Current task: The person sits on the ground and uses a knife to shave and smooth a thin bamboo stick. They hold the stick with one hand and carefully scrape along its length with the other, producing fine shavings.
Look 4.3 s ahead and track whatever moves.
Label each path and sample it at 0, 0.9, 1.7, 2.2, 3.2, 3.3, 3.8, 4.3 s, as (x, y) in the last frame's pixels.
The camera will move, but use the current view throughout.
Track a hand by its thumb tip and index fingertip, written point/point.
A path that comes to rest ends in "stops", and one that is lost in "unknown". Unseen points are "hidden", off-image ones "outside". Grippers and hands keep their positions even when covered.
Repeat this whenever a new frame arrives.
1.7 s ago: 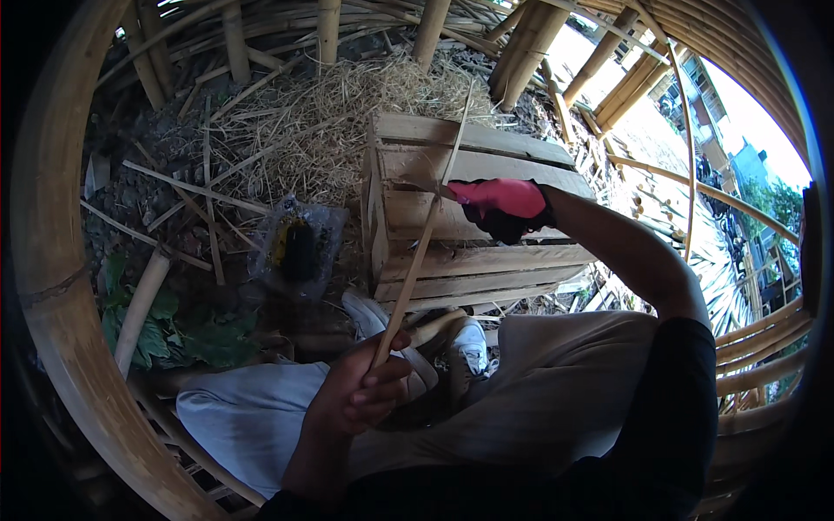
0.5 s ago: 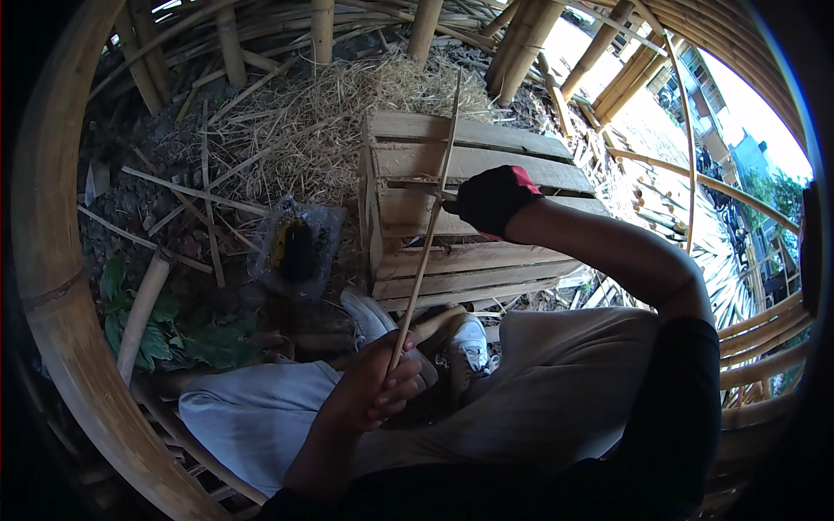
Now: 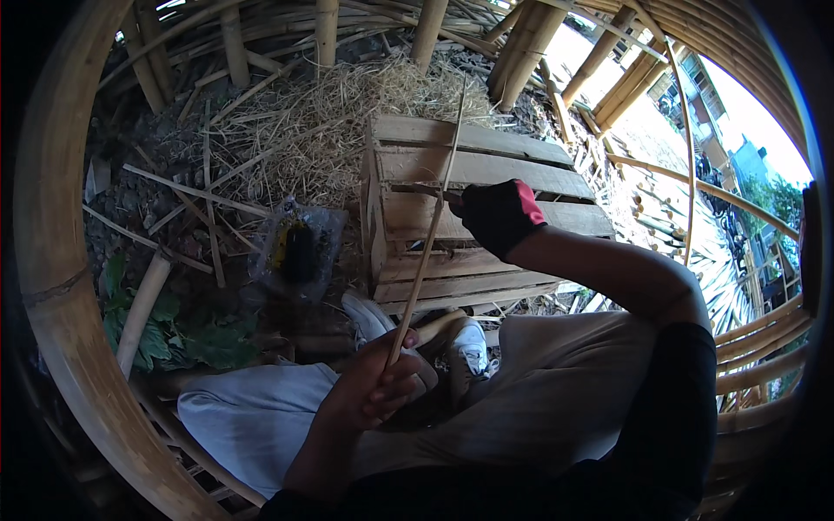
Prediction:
thin bamboo stick: (431, 232) (430, 223) (419, 224) (416, 219) (409, 215) (411, 212) (414, 200) (409, 201)
knife with pink handle: (451, 197) (484, 188) (492, 213) stops
left hand: (402, 335)/(410, 343) (390, 339)/(396, 337) (384, 339)/(390, 336) (380, 342)/(385, 337) (375, 349)/(380, 347) (375, 350)/(379, 349) (373, 356)/(376, 354) (377, 355)/(379, 357)
right hand: (463, 209)/(475, 212) (480, 190)/(498, 202) (438, 214)/(438, 204) (447, 198)/(450, 196) (432, 204)/(434, 201) (434, 203)/(439, 202) (440, 187)/(437, 184) (431, 182)/(437, 197)

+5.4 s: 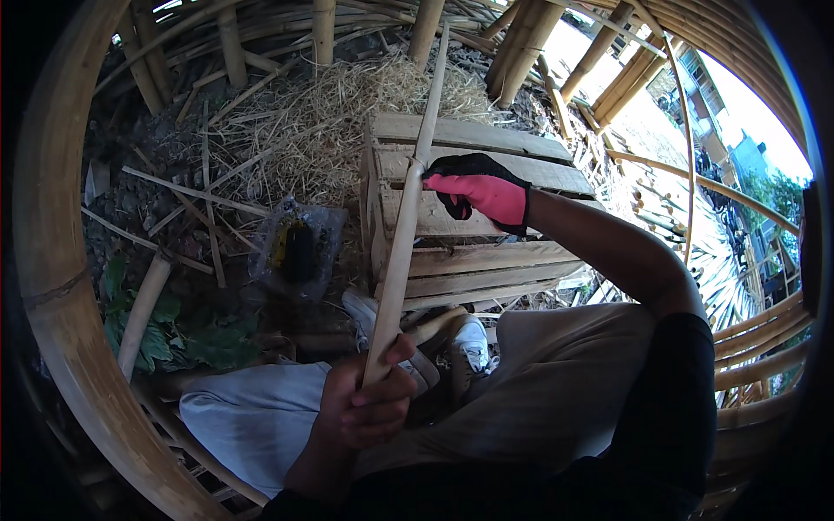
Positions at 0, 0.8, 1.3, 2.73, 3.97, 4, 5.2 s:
thin bamboo stick: (410, 199) (404, 196) (412, 216) (417, 227) (420, 222) stops
left hand: (381, 361)/(387, 358) (377, 357)/(380, 355) (390, 336)/(402, 348) (404, 331)/(410, 348) (390, 333)/(400, 342) (389, 334)/(398, 342) (383, 338)/(393, 337)
right hand: (431, 181)/(443, 200) (454, 144)/(450, 150) (422, 186)/(419, 176) (414, 196)/(414, 190) (419, 195)/(428, 191) (418, 195)/(428, 191) (437, 210)/(436, 195)

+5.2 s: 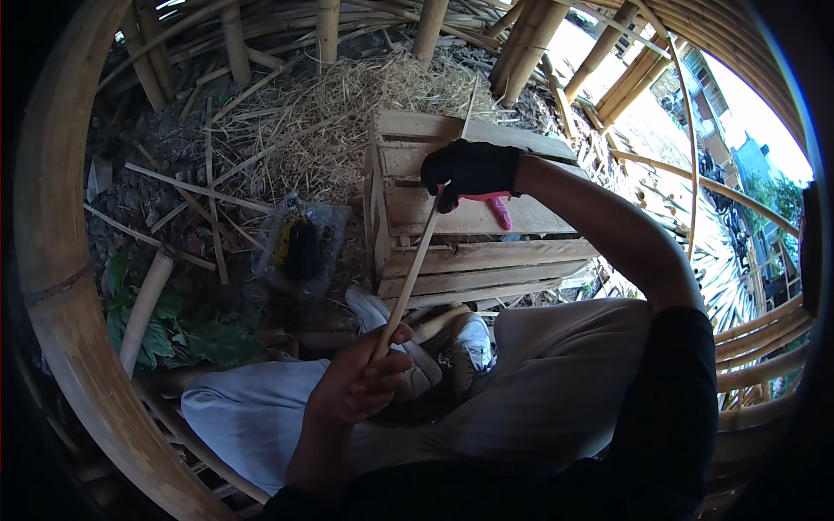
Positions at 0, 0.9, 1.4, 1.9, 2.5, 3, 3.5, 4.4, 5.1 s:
right hand: (442, 208)/(441, 193) (430, 203)/(431, 189) (431, 203)/(434, 188) (417, 191)/(434, 183) (419, 183)/(431, 182) (425, 194)/(424, 183) (423, 192)/(430, 182) (431, 194)/(425, 189) (427, 191)/(433, 187)

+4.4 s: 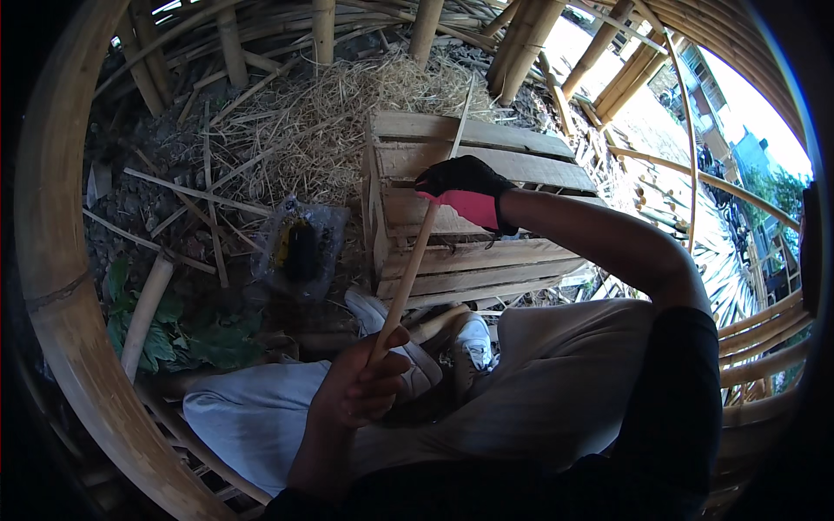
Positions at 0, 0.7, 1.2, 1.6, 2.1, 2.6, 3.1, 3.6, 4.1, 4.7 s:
thin bamboo stick: (427, 221) (423, 219) (425, 218) (426, 217) (426, 218) (426, 219) (425, 217) (415, 219) (399, 228) (394, 222)
knife with pink handle: (499, 221) (499, 221) (499, 221) (499, 221) (499, 221) (499, 221) (499, 221) (481, 187) (480, 183) (469, 154)
left hand: (384, 337)/(390, 340) (381, 332)/(386, 335) (383, 332)/(388, 335) (384, 331)/(387, 335) (384, 334)/(388, 336) (384, 334)/(389, 338) (381, 332)/(385, 334) (381, 328)/(396, 339) (383, 326)/(402, 317) (369, 320)/(401, 316)
right hand: (426, 195)/(420, 191) (422, 192)/(428, 188) (425, 193)/(432, 182) (420, 191)/(429, 181) (418, 195)/(428, 184) (426, 196)/(422, 192) (444, 172)/(425, 177) (471, 199)/(503, 215) (476, 191)/(487, 194) (464, 160)/(464, 173)

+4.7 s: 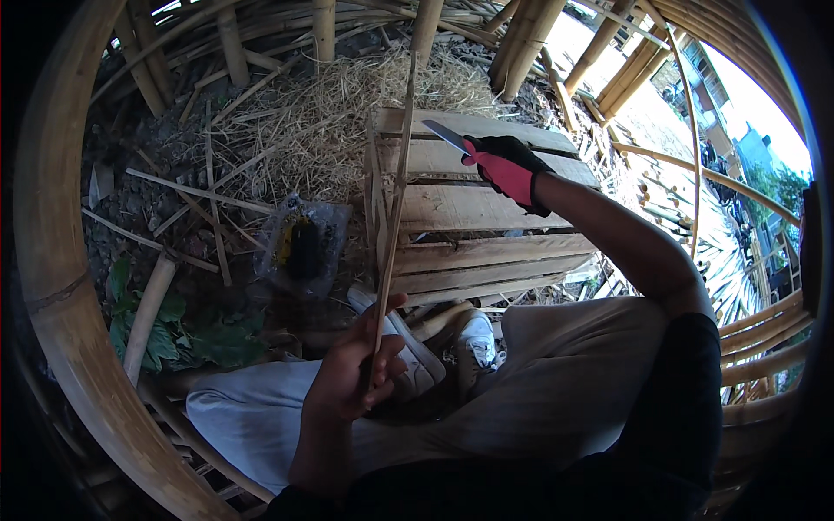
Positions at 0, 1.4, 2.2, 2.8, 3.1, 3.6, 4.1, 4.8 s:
thin bamboo stick: (395, 219) (417, 225) stops
knife with pink handle: (470, 150) (450, 185) (446, 186) (458, 168) (442, 195) (467, 144) (455, 152) (446, 186)
left hand: (370, 318)/(403, 314) (356, 309)/(376, 335) (354, 306)/(369, 331) (364, 311)/(382, 337) (359, 309)/(378, 337) (364, 310)/(378, 337) (359, 308)/(375, 335) (360, 312)/(377, 341)
right hand: (466, 156)/(466, 169) (454, 177)/(479, 206) (439, 198)/(453, 206) (446, 182)/(472, 206) (442, 173)/(469, 199) (440, 165)/(465, 192) (438, 160)/(463, 189) (439, 183)/(465, 210)

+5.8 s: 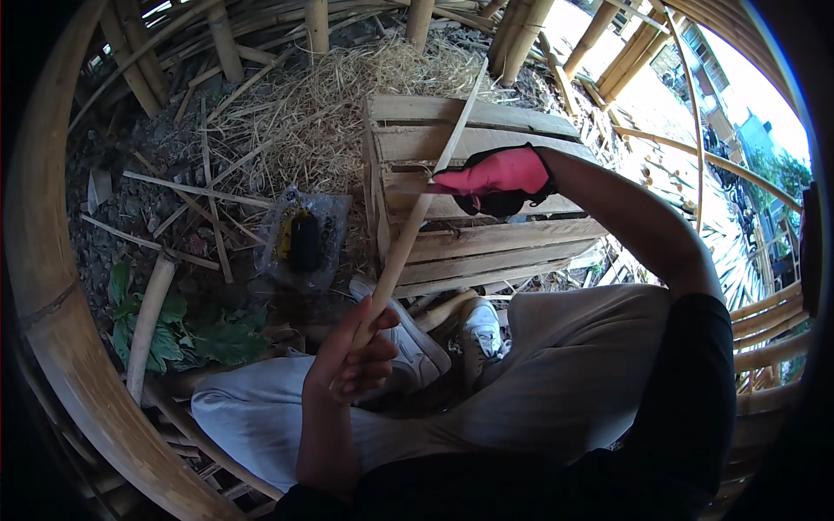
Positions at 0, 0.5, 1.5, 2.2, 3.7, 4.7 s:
thin bamboo stick: (418, 212) (421, 215) (425, 215) (432, 224) (428, 203) (377, 209)
knife with pink handle: (442, 189) (444, 161) (441, 161) (448, 161) (509, 114) (473, 179)
left hand: (363, 297)/(377, 325) (369, 299)/(385, 327) (377, 300)/(391, 329) (372, 309)/(391, 335) (364, 304)/(382, 332) (338, 292)/(359, 317)
right hand: (443, 182)/(474, 215) (438, 167)/(448, 180) (426, 184)/(443, 182) (432, 182)/(442, 185) (490, 121)/(487, 143) (500, 182)/(464, 175)

